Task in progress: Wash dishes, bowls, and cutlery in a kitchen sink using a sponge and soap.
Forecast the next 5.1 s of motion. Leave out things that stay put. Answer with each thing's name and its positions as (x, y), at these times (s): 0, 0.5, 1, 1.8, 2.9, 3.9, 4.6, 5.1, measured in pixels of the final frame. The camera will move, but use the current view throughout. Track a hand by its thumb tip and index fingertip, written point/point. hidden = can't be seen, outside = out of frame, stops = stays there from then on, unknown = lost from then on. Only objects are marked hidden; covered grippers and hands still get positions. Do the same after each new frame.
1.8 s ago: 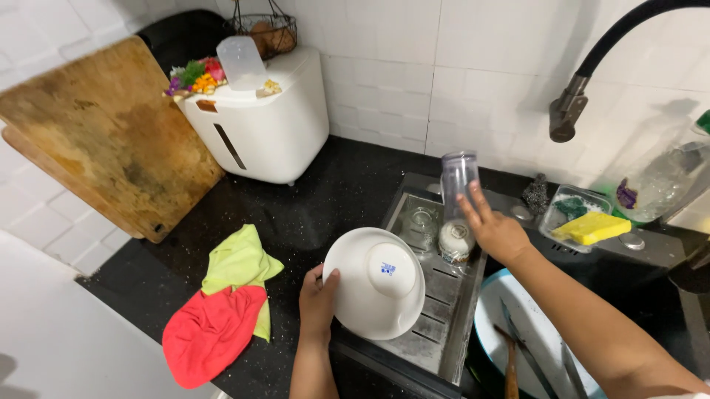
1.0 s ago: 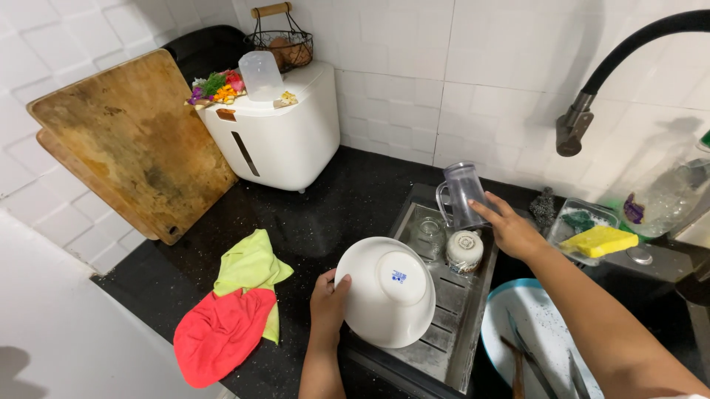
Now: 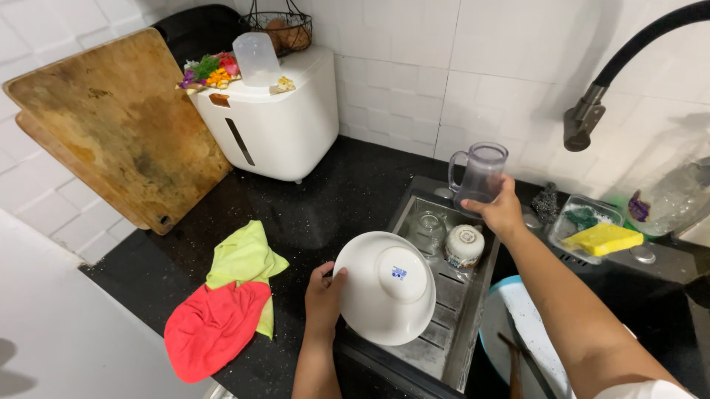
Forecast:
large blue plastic bowl: (527, 341) (527, 341) (527, 341) (527, 341) (551, 356) (561, 389) outside outside
bunch of knives and utensils: (524, 364) (524, 364) (524, 364) (524, 364) (554, 398) (560, 315) (545, 295) (560, 319)
left hand: (344, 271)/(334, 263) (346, 271)/(336, 264) (346, 271)/(335, 264) (390, 297)/(385, 289) outside (580, 323)/(566, 315) (568, 309)/(555, 306) (580, 341)/(560, 315)
right hand: (464, 202)/(495, 176) (465, 202)/(497, 173) (474, 195)/(509, 177) (582, 386)/(571, 369) outside outside/(587, 388) (559, 338)/(589, 355) outside

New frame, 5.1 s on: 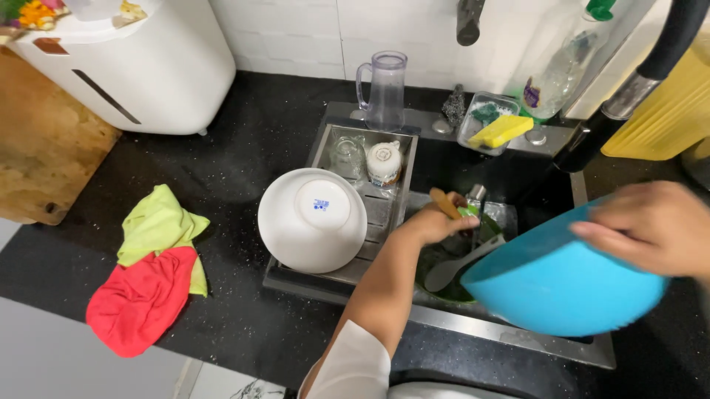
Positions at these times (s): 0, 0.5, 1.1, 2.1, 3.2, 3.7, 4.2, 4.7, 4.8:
large blue plastic bowl: (564, 275) (602, 238) (588, 228) (578, 226) (513, 210) (506, 205) (513, 200) (511, 191) (508, 187)
bunch of knives and utensils: (461, 208) (476, 247) (482, 276) stops
yellow sponge: (501, 131) (501, 131) (501, 131) (501, 131) (485, 121) (473, 112) (481, 170) (487, 165) (503, 188)
left hand: (478, 224)/(464, 205) (469, 266)/(466, 234) (446, 251)/(458, 238) (444, 177)/(437, 167) (469, 229)/(467, 215) (462, 229)/(450, 212) (461, 231)/(446, 200) (460, 240)/(440, 187) (461, 238)/(436, 187)
right hand: (581, 238)/(608, 241) (691, 224)/(678, 226) (655, 210)/(684, 237) (651, 268)/(660, 272) (503, 115)/(502, 119) (473, 118)/(479, 111) (486, 181)/(486, 163) (482, 187)/(481, 165) (483, 205)/(499, 188)

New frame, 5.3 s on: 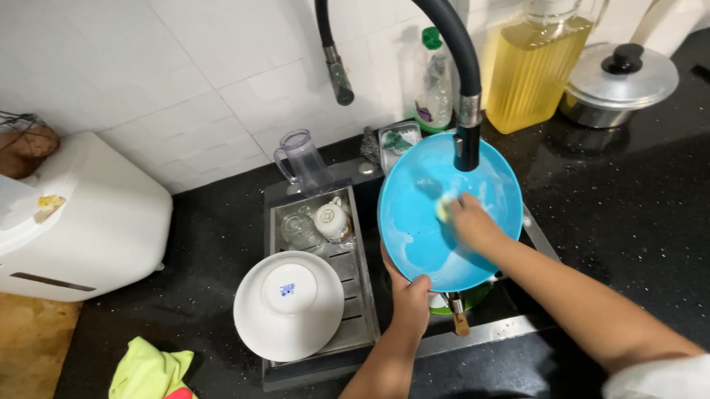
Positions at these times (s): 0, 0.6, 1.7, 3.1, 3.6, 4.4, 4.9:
large blue plastic bowl: (449, 213) (443, 211) (426, 205) (454, 217) (442, 212) (449, 216) (449, 212)
yellow sponge: (445, 209) (427, 245) (450, 242) (378, 198) hidden hidden (438, 171)
left hand: (425, 281)/(385, 236) (418, 278)/(377, 236) (411, 270)/(367, 236) (420, 280)/(386, 240) (416, 274)/(380, 233) stops
right hand: (443, 225)/(443, 209) (433, 261)/(424, 245) (459, 261)/(439, 253) (396, 194)/(394, 180) (440, 179)/(445, 181) (431, 175)/(430, 182) (432, 201)/(426, 193)

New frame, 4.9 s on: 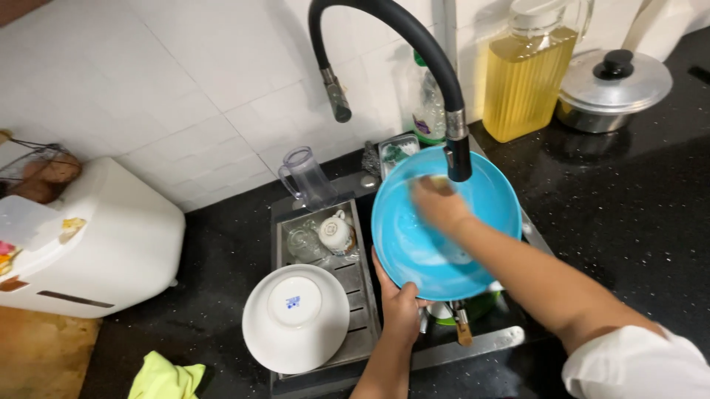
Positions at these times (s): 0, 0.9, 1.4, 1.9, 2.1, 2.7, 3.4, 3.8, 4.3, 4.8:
large blue plastic bowl: (446, 224) (437, 222) (441, 231) (449, 232) (452, 232) (472, 261) (457, 237) (453, 246) (444, 229) (442, 236)
yellow sponge: (436, 183) (449, 252) (471, 267) (442, 284) (445, 300) (463, 217) (417, 250) (441, 185) (446, 261) (451, 190)
black gooseneck faucet: (397, 19) (397, 19) (414, 11) outside stops
left hand: (414, 287)/(379, 245) (412, 285)/(374, 248) (411, 294)/(373, 259) (417, 300)/(367, 266) (417, 295)/(367, 271) (448, 273)/(432, 269) (407, 261)/(414, 270) (414, 263)/(418, 270) (381, 253)/(390, 241) (386, 261)/(399, 262)
right hand: (432, 213)/(425, 205) (446, 260)/(451, 248) (456, 181)/(451, 147) (453, 304)/(447, 285) (460, 325)/(443, 300) (488, 248)/(466, 222) (435, 242)/(442, 239) (446, 212)/(445, 201) (463, 247)/(456, 229) (454, 214)/(445, 194)

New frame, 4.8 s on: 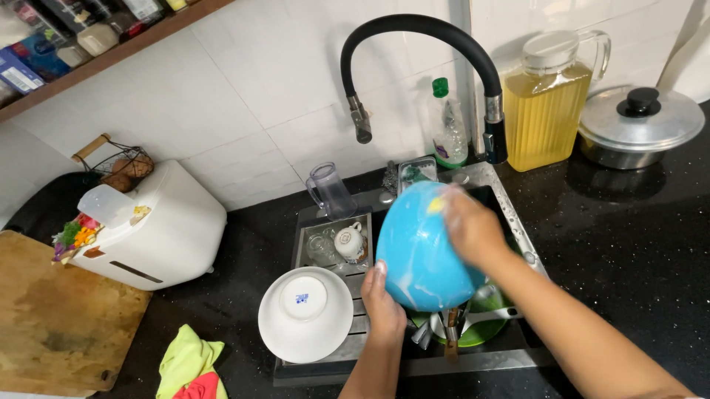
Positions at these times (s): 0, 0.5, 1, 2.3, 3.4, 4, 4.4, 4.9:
large blue plastic bowl: (432, 246) (444, 246) (436, 261) (434, 239) (447, 246) (456, 271) (439, 252) (429, 253)
yellow sponge: (438, 204) (434, 209) (429, 214) (424, 242) (403, 238) (432, 209) (441, 195) (427, 206)
left hand: (379, 263)/(391, 266) (389, 268)/(394, 282) (379, 267)/(387, 273) (381, 249)/(396, 259) (400, 260)/(402, 275) (434, 270)/(428, 266) (405, 258)/(408, 266) (378, 256)/(385, 268)
right hand: (439, 225)/(433, 207) (421, 216)/(423, 214) (433, 232)/(426, 213) (438, 240)/(445, 230) (435, 208)/(435, 185) (423, 217)/(431, 210) (437, 211)/(441, 203) (434, 224)/(427, 198)

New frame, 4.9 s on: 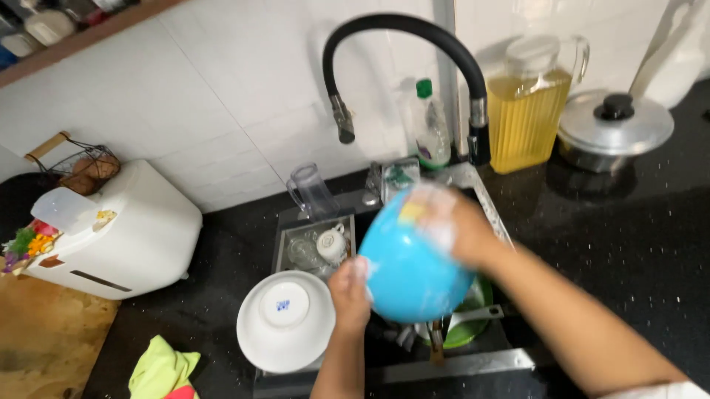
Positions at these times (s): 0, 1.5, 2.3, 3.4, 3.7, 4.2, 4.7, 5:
large blue plastic bowl: (415, 257) (402, 227) (411, 258) (392, 261) (388, 258) (394, 256) (412, 253) (433, 263)
yellow sponge: (413, 211) (450, 172) (407, 193) stops
black gooseneck faucet: (419, 28) (419, 28) (419, 28) (378, 44) (400, 36) (387, 48) (393, 57) (393, 57)
left hand: (362, 261)/(370, 274) (352, 255)/(365, 257) (412, 262)/(400, 270) (410, 260)/(406, 261) (405, 258)/(401, 259) (406, 260)/(404, 259) (418, 258)/(414, 258) (428, 229)/(427, 231)
right hand: (420, 228)/(413, 202) (433, 184)/(445, 167) (422, 153)/(413, 139) (337, 174)/(327, 143) (342, 137)/(334, 109) (341, 152)/(331, 113) (429, 236)/(418, 225) (438, 220)/(438, 216)

